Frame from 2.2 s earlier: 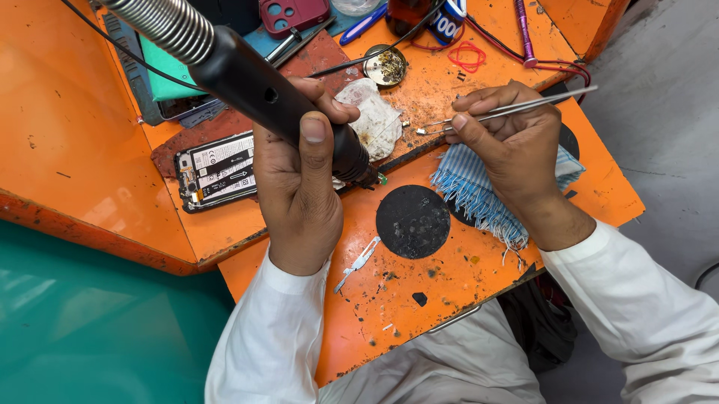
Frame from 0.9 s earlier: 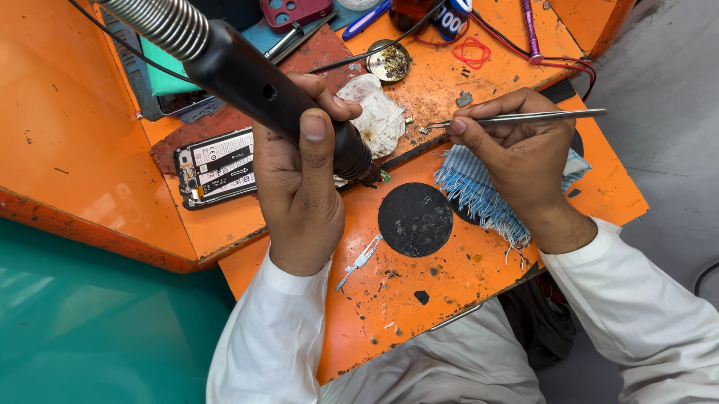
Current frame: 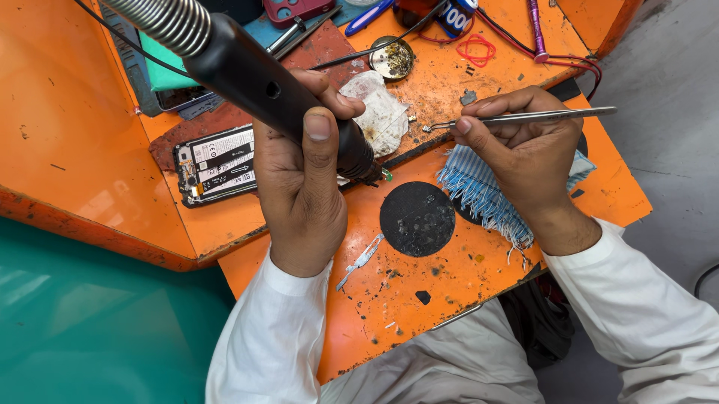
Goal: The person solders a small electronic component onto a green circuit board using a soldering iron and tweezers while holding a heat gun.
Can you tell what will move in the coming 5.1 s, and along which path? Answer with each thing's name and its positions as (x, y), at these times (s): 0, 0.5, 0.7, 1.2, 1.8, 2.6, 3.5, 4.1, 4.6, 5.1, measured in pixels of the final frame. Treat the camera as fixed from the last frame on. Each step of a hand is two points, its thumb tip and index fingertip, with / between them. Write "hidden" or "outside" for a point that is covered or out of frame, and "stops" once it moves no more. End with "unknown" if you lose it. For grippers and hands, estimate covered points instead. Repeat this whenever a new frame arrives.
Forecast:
metal tweezers: (524, 117) (525, 118) (524, 116) (519, 127) (519, 132) (460, 205) (462, 207) (463, 206) (463, 204) (456, 211)
right hand: (468, 120)/(485, 111) (468, 120)/(487, 110) (468, 119)/(486, 109) (462, 127)/(481, 117) (460, 127)/(480, 123) (427, 177)/(443, 181) (426, 180)/(442, 181) (426, 180)/(443, 181) (427, 178)/(444, 180) (426, 189)/(443, 192)

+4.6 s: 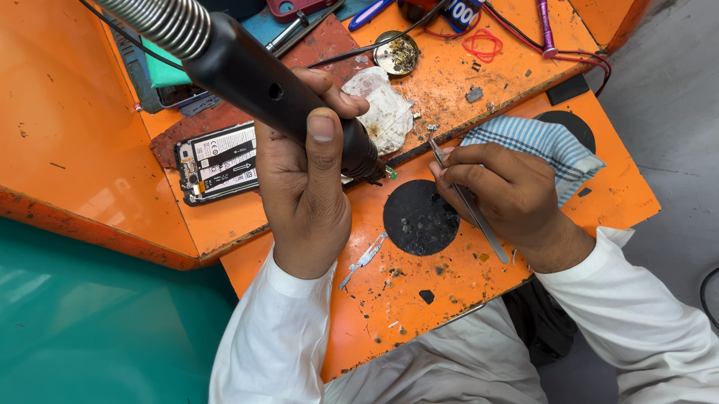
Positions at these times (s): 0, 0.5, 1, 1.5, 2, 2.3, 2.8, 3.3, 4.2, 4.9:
black heat gun with metal spring: (273, 94) (270, 95) (268, 96) (279, 93) (282, 88) (285, 87) (287, 89) (289, 89) (287, 92) (279, 103)
metal tweezers: (467, 201) (461, 208) (406, 264) (389, 249) (386, 247) (386, 246) (387, 244) (382, 244) (407, 271) (485, 112)
small silver electronic component: (433, 128) (431, 132) (397, 179) (401, 166) (402, 159) (403, 157) (407, 155) (408, 155) (405, 164) (405, 164)
left hand: (324, 122)/(330, 100) (322, 122)/(329, 102) (321, 125)/(328, 100) (326, 121)/(329, 94) (333, 111)/(333, 93) (334, 113)/(334, 94) (336, 113)/(336, 95) (338, 115)/(336, 94) (336, 116)/(332, 94) (331, 130)/(330, 106)
right hand: (431, 173)/(449, 176) (430, 185)/(447, 188) (388, 231)/(402, 242) (381, 214)/(388, 224) (379, 212)/(382, 215) (380, 213)/(383, 217) (379, 211)/(382, 218) (379, 211)/(382, 217) (382, 248)/(399, 246) (457, 141)/(464, 120)

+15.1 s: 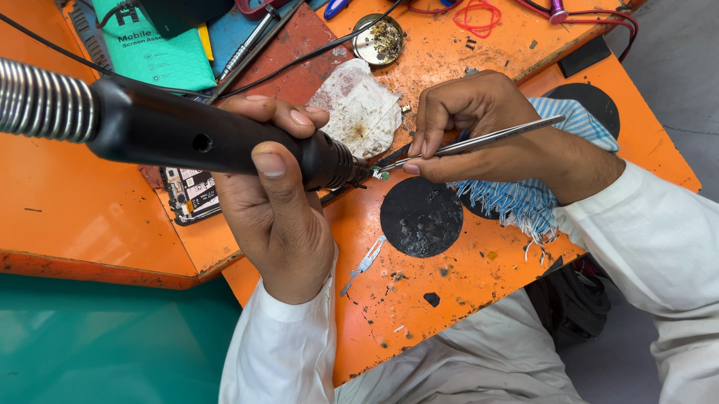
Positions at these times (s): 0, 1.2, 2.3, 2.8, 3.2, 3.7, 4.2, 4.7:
black heat gun with metal spring: (213, 136) (214, 135) (216, 136) (222, 140) stops
left hand: (271, 157)/(277, 121) (270, 158)/(276, 122) (273, 158)/(280, 123) (276, 160)/(286, 126) (277, 165)/(288, 129) stops

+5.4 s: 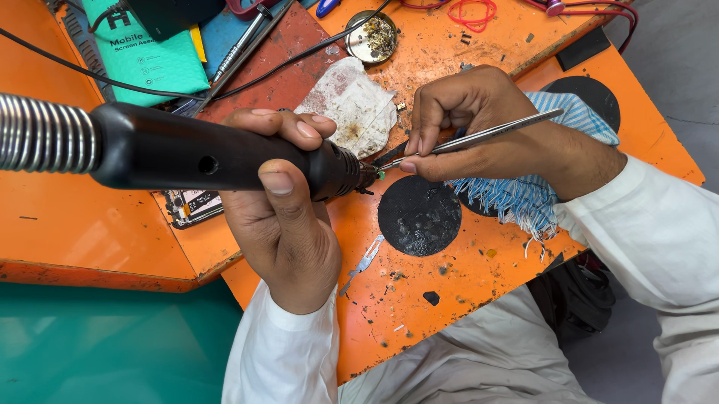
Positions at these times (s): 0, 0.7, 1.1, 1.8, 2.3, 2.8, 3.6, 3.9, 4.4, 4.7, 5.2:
black heat gun with metal spring: (219, 155) (195, 153) (202, 154) (202, 153) (201, 153) (198, 155) (200, 153) (203, 152) (196, 157) (206, 157) (209, 160)
left hand: (278, 174)/(286, 135) (256, 171)/(260, 128) (263, 172)/(268, 132) (261, 171)/(267, 132) (261, 172)/(266, 131) (259, 173)/(265, 133) (261, 173)/(268, 133) (263, 171)/(269, 130) (259, 176)/(263, 132) (267, 174)/(274, 134) (271, 178)/(277, 141)

